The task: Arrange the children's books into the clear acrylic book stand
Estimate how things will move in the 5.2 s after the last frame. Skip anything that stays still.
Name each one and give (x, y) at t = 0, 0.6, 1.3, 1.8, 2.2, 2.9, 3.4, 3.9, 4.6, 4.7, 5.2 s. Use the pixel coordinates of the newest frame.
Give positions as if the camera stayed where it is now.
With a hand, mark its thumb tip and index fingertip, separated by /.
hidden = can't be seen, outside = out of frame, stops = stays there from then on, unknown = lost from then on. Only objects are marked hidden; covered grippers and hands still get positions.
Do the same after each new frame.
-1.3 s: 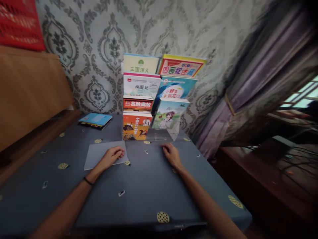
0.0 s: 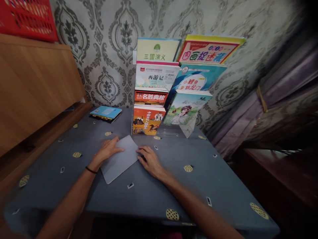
grey notebook: (119, 159) (122, 169) (127, 165) (135, 155) (137, 156) (124, 177) (132, 177) (134, 174) stops
left hand: (123, 149)/(120, 143) (127, 147)/(127, 150) (130, 147)/(125, 149) (127, 141)/(126, 144) (122, 152)/(123, 153) (114, 175)/(124, 168) (120, 167)/(125, 161) (123, 166)/(125, 157) (123, 165)/(125, 156) (123, 163)/(125, 154) (129, 157)/(127, 153)
right hand: (138, 156)/(135, 151) (126, 159)/(128, 144) (144, 163)/(146, 147) (142, 163)/(137, 163) (147, 162)/(140, 160) (141, 165)/(137, 163) (143, 164)/(137, 162) (130, 167)/(126, 155) (139, 170)/(142, 155) stops

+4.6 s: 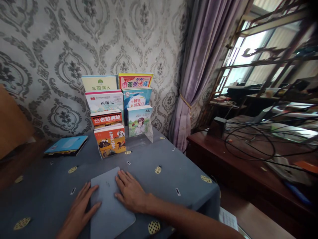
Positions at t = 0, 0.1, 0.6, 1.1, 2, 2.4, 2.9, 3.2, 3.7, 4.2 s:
grey notebook: (109, 202) (110, 203) (109, 203) (105, 200) (107, 193) (108, 190) (109, 187) (111, 184) (123, 175) (151, 173)
left hand: (96, 200)/(97, 187) (95, 197)/(96, 185) (97, 187)/(98, 183) (93, 183)/(94, 180) (94, 178)/(93, 174) (94, 179)/(93, 176) (95, 176)/(96, 175) (98, 181)/(102, 174) (113, 173)/(114, 168) (139, 177)/(142, 173)
right hand: (114, 196)/(115, 178) (114, 198)/(114, 179) (113, 196)/(115, 176) (117, 190)/(115, 174) (119, 176)/(115, 177) (119, 175)/(117, 176) (120, 171)/(120, 173) (122, 168)/(123, 170) (135, 164)/(134, 168) (157, 159)/(148, 165)

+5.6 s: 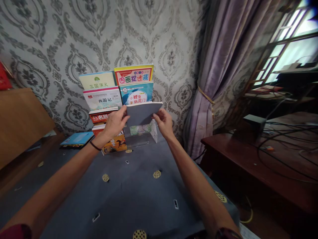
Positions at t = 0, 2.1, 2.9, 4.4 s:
right hand: (152, 114)/(153, 113) (149, 118)/(148, 109) (150, 121)/(148, 111) (151, 120)/(150, 113)

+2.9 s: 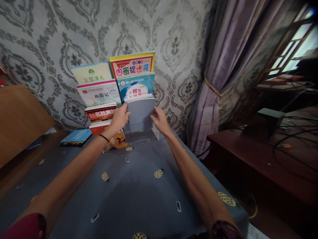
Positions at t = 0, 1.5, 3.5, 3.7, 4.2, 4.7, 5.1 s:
left hand: (129, 113)/(130, 112) (128, 111)/(126, 106) unknown
right hand: (151, 117)/(148, 106) (152, 116)/(151, 109) (149, 117)/(148, 114) (149, 117)/(149, 115) (148, 117)/(148, 114) stops

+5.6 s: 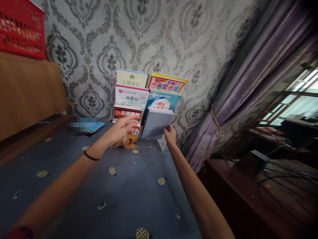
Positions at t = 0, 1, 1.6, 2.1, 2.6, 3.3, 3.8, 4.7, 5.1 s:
light blue book with girl in straw hat on cover: (87, 126) (87, 126) (87, 126) (87, 126) (87, 126) (87, 123) (83, 129) (97, 179) (100, 179)
left hand: (133, 125)/(138, 117) (151, 137)/(144, 125) (149, 135)/(144, 123) (150, 135)/(144, 122) (126, 164)/(131, 165) (94, 133)/(93, 130) (91, 140)/(92, 141) (110, 186)/(116, 177) (88, 171)/(93, 163)
right hand: (164, 130)/(162, 123) (163, 132)/(165, 125) (165, 133)/(165, 127) (165, 133)/(165, 127) (168, 134)/(167, 129) (124, 175)/(116, 178) (124, 176)/(115, 178) (118, 173)/(109, 172) (100, 180)/(92, 175)

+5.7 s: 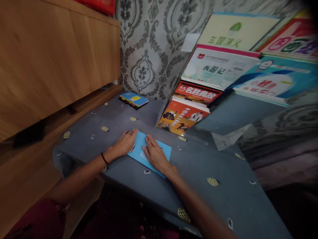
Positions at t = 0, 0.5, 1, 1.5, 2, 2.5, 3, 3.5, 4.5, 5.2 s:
light blue book with girl in straw hat on cover: (148, 152) (149, 152) (150, 152) (168, 143) (159, 161) (156, 160) (157, 159) (157, 161) (158, 160) (155, 159)
left hand: (131, 143)/(139, 132) (138, 144)/(140, 138) (147, 169)/(153, 156) (151, 136)/(146, 142) (153, 139)/(146, 138) (143, 147)/(146, 143) (142, 148)/(147, 142) (144, 146)/(149, 142) (147, 144)/(152, 140) (146, 143)/(148, 137)
right hand: (143, 147)/(143, 137) (159, 154)/(159, 143) (159, 154)/(159, 144) (177, 148)/(166, 149) (178, 148)/(173, 145) (167, 142)/(167, 137) (144, 145)/(144, 134) (164, 149)/(160, 141) (132, 203)/(127, 183) (157, 173)/(158, 156)

